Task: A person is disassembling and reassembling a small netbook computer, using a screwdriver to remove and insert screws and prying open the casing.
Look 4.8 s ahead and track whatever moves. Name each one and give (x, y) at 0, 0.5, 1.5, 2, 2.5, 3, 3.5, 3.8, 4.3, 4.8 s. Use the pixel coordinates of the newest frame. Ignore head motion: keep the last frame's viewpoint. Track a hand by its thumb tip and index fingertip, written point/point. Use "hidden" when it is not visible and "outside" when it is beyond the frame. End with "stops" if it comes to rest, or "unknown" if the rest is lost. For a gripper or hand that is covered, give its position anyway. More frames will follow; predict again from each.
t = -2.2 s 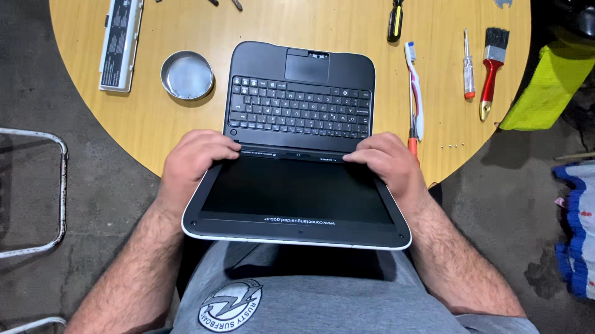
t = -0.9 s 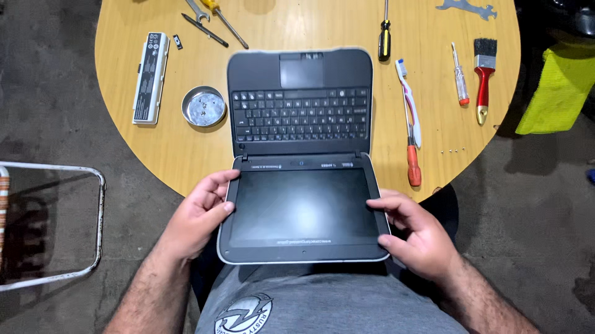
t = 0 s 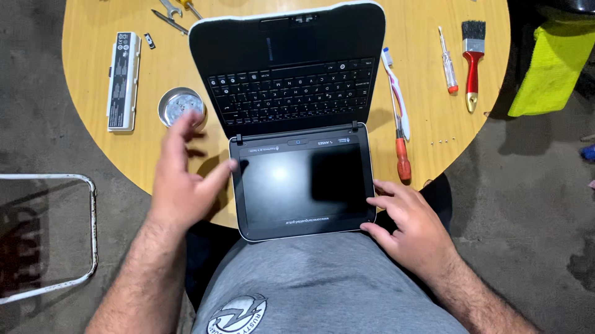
black and white netbook: (297, 133) (296, 134) (292, 136) (296, 133) (294, 131) (292, 132) (291, 130) (285, 129) (283, 130) (285, 122)
left hand: (235, 164)/(192, 112) (236, 52)/outside (242, 174)/(233, 152) (231, 171)/(223, 151) (230, 207)/(230, 187) (250, 241)/(234, 211) (246, 235)/(231, 211) (245, 234)/(236, 207) (267, 234)/(259, 219) (269, 223)/(260, 212)
right hand: (366, 225)/(366, 199) (359, 230)/(366, 207) (319, 187)/(337, 144) (325, 192)/(336, 147) (360, 224)/(363, 190) (359, 221)/(361, 210) (360, 224)/(367, 219) (409, 195)/(411, 192) (445, 156)/(446, 148) (467, 149)/(470, 140)

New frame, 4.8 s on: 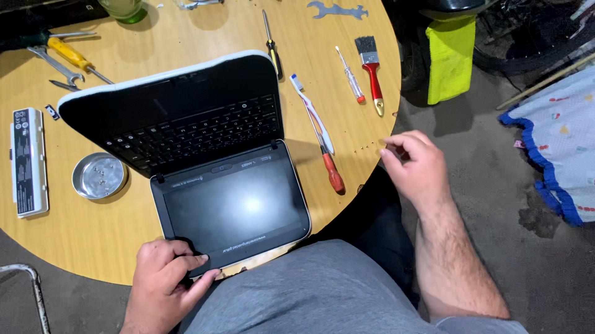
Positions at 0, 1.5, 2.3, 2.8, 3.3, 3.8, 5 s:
orange-handled screwdriver: (324, 151) (324, 151) (324, 151) (324, 151) (324, 151) (353, 153) (393, 200)
tiny screw: (380, 141) (308, 190) (302, 194) (305, 192) (302, 183) (297, 176) (304, 189)
left hand: (217, 269)/(205, 261) (289, 192)/(295, 192) (285, 198)/(285, 197) (285, 192)/(286, 194) (276, 181)/(280, 181) (268, 177)/(273, 177) (278, 187)/(277, 187)
right hand: (384, 151)/(385, 142) (291, 190)/(290, 190) (285, 193)/(276, 188) (284, 196)/(278, 194) (318, 193)/(316, 168) (353, 171)/(355, 155) (424, 218)/(460, 201)

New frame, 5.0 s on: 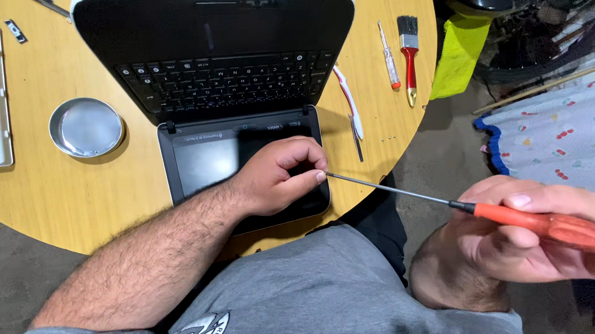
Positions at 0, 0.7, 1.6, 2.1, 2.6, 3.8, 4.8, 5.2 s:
black and white netbook: (238, 118) (238, 118) (238, 118) (231, 121) (232, 121) (228, 121) (247, 119) (251, 117)
orange-handled screwdriver: (470, 208) (472, 206) (368, 96) (344, 92) (331, 89) (315, 77) (335, 72) (337, 78)
tiny screw: (326, 173) (329, 169) (284, 105) (274, 107) (265, 109) (260, 112) (278, 105) (272, 111)
left hand: (323, 173)/(321, 173) (323, 176)/(326, 166) (98, 55)/(21, 3) (99, 38)/(123, 59) (101, 42)/(122, 67) (96, 48)/(124, 41) (304, 171)/(292, 131) (302, 171)/(294, 130)
right hand: (525, 236)/(587, 228) (519, 233)/(592, 236) (387, 100)/(450, 65) (372, 97)/(417, 51) (393, 97)/(401, 43) (352, 54)/(362, 35) (347, 60)/(389, 34) (355, 70)/(401, 45)

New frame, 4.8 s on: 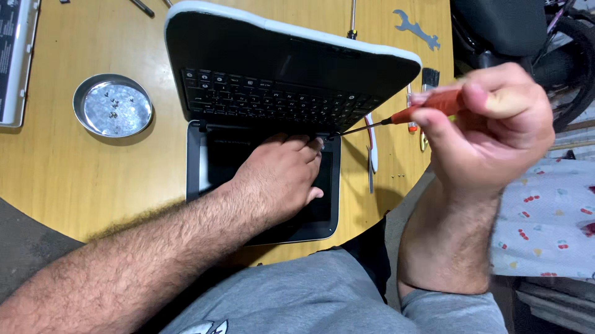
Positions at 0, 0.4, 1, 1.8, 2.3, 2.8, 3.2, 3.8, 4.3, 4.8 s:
orange-handled screwdriver: (398, 118) (398, 124) (393, 121) (389, 127) (398, 121) (388, 112) (388, 122) (392, 118) (389, 123) (495, 181)
left hand: (322, 196)/(318, 154) (321, 195)/(320, 153) (318, 195)/(320, 151) (318, 196)/(319, 153) (318, 196)/(319, 152) (319, 196)/(318, 151) (319, 196)/(320, 151) (320, 197)/(319, 151) (317, 196)/(317, 153) (316, 197)/(308, 163)
right hand: (415, 111)/(466, 101) (421, 122)/(473, 113) (441, 117)/(471, 97) (415, 130)/(458, 112) (417, 102)/(477, 110) (427, 101)/(465, 89) (422, 118)/(464, 108) (405, 111)/(467, 97) (399, 120)/(462, 105) (534, 190)/outside

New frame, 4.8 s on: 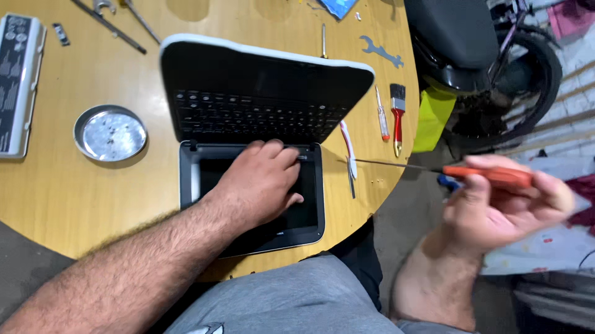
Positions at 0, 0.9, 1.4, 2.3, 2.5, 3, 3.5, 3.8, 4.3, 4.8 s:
black and white netbook: (251, 146) (264, 145) stops
orange-handled screwdriver: (446, 171) (467, 198) (498, 222) (470, 262) (483, 272) (473, 275) (470, 276) (468, 273) (439, 260) (432, 261)
tiny screw: (384, 180) (384, 180) (389, 191) (331, 230) (328, 233) (328, 234) (321, 238) (309, 234) (283, 222) (276, 222)
left hand: (301, 203)/(291, 172) (307, 204)/(304, 164) (338, 228)/(342, 203) (346, 244)/(351, 240) (344, 243)/(349, 237) (343, 248)/(352, 244) (341, 252)/(339, 249) (326, 246)/(324, 240) (314, 246)/(312, 236) (312, 250)/(308, 239)
right hand: (476, 175)/(534, 181) (473, 195)/(516, 202) (517, 227)/(566, 239) (506, 273)/(570, 271) (533, 292)/(519, 266) (506, 291)/(574, 295) (505, 289)/(571, 293) (520, 295)/(496, 267) (477, 274)/(511, 270) (467, 275)/(497, 271)

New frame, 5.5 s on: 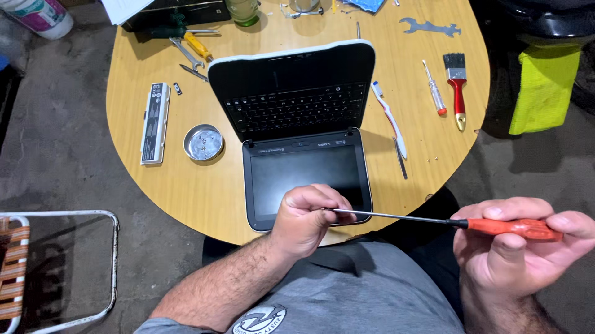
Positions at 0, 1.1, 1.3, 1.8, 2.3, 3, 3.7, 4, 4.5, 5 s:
black and white netbook: (300, 136) (296, 137) (293, 138) (286, 140) (285, 141) (285, 141) (276, 145) (280, 138) (285, 135) (280, 135)
orange-handled screwdriver: (463, 224) (318, 216) (278, 219) (253, 218) (248, 218) (223, 232) (197, 237) (189, 232) (178, 220) (183, 228)
tiny screw: (323, 209) (233, 229) (217, 233) (209, 234) (208, 234) (196, 241) (184, 239) (178, 239) (167, 238) hidden
left hand: (334, 218)/(332, 207) (258, 231)/(250, 218) (258, 231)/(248, 220) (254, 230)/(246, 222) (254, 230)/(245, 221) (253, 231)/(244, 222) (247, 225)/(246, 227) (236, 226)/(239, 200) (224, 213)/(234, 194) (233, 215)/(234, 204)
right hand: (509, 240)/(551, 226) (349, 220)/(372, 195) (303, 226)/(314, 205) (276, 221)/(277, 198) (268, 222)/(269, 202) (254, 233)/(219, 229) (220, 243)/(211, 234) (198, 248)/(196, 228) (193, 223)/(187, 209) (193, 243)/(194, 225)

